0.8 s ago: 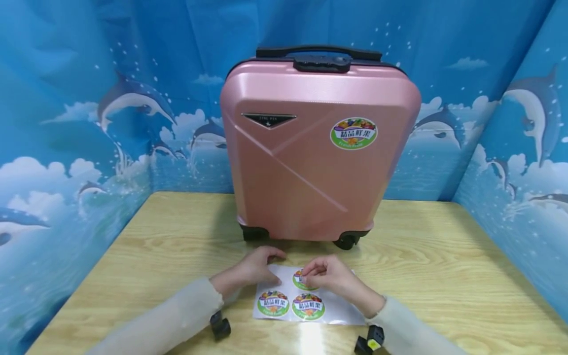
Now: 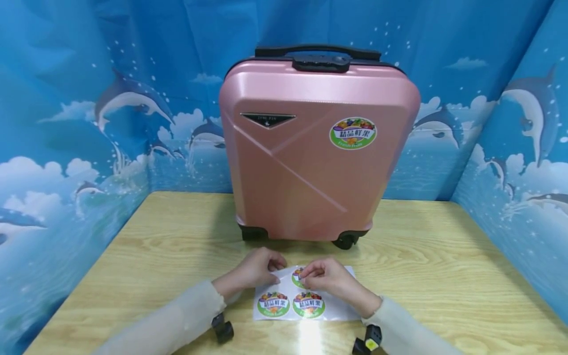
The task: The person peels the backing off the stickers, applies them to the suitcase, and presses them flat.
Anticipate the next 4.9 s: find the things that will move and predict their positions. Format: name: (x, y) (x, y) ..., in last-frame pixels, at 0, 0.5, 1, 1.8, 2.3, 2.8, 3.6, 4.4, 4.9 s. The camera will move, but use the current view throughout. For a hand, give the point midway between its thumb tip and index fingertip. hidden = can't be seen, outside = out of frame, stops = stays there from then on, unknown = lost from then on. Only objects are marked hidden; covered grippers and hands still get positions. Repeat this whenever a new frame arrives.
oval fruit sticker: (306, 277) (308, 281) (310, 280) (312, 280) (312, 278) (313, 277) (315, 274) (319, 272) (323, 271)
left hand: (281, 276) (284, 274) (289, 270) (295, 273) (296, 275) (296, 275) (295, 270) stops
right hand: (301, 282) (300, 280) (300, 277) (301, 281) (302, 283) (302, 283) (308, 281) (325, 277) (330, 277)

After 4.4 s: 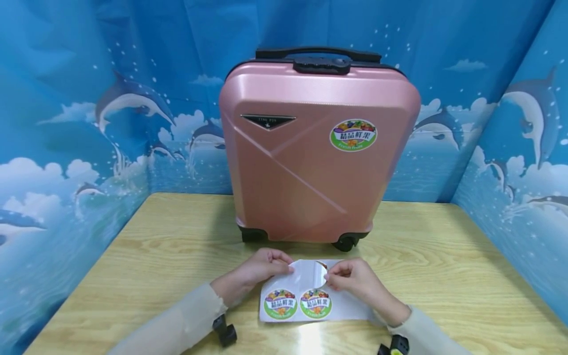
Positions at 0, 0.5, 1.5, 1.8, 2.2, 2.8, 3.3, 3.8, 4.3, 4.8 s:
oval fruit sticker: (319, 274) (323, 273) (328, 271) (330, 272) (335, 269) (331, 265) (319, 262) (316, 260) stops
left hand: (293, 271) (291, 269) (286, 267) (286, 267) (283, 266) (285, 259) (304, 261) (310, 261) stops
right hand: (325, 279) (331, 279) (339, 274) (341, 274) (345, 273) (343, 270) (331, 268) (317, 264) (313, 262) (309, 262)

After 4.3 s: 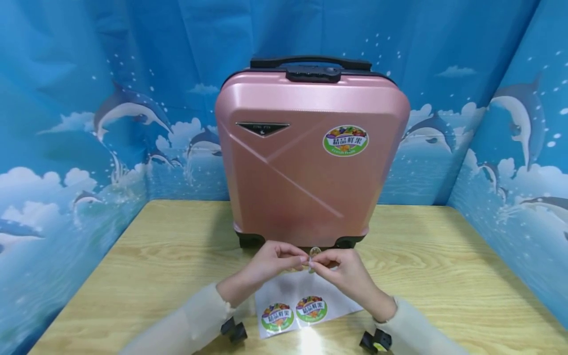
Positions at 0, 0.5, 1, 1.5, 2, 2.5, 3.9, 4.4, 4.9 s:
oval fruit sticker: (314, 259) (313, 261) (314, 262) (307, 259) (307, 253) (312, 247) (329, 196) (338, 182) (338, 175)
left hand: (306, 260) (306, 260) (306, 261) (295, 256) (292, 249) (297, 245) (313, 196) (322, 183) (323, 176)
right hand: (309, 265) (305, 266) (308, 268) (322, 263) (322, 259) (327, 252) (346, 203) (354, 187) (355, 180)

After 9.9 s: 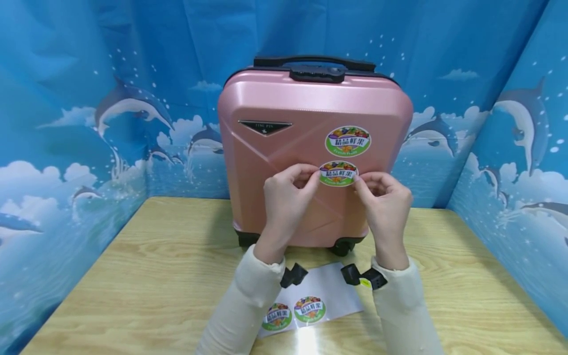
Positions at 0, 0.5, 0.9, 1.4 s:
left hand: (319, 171) (335, 173) (351, 178) (350, 191)
right hand: (356, 177) (357, 179) (363, 192) (366, 213)

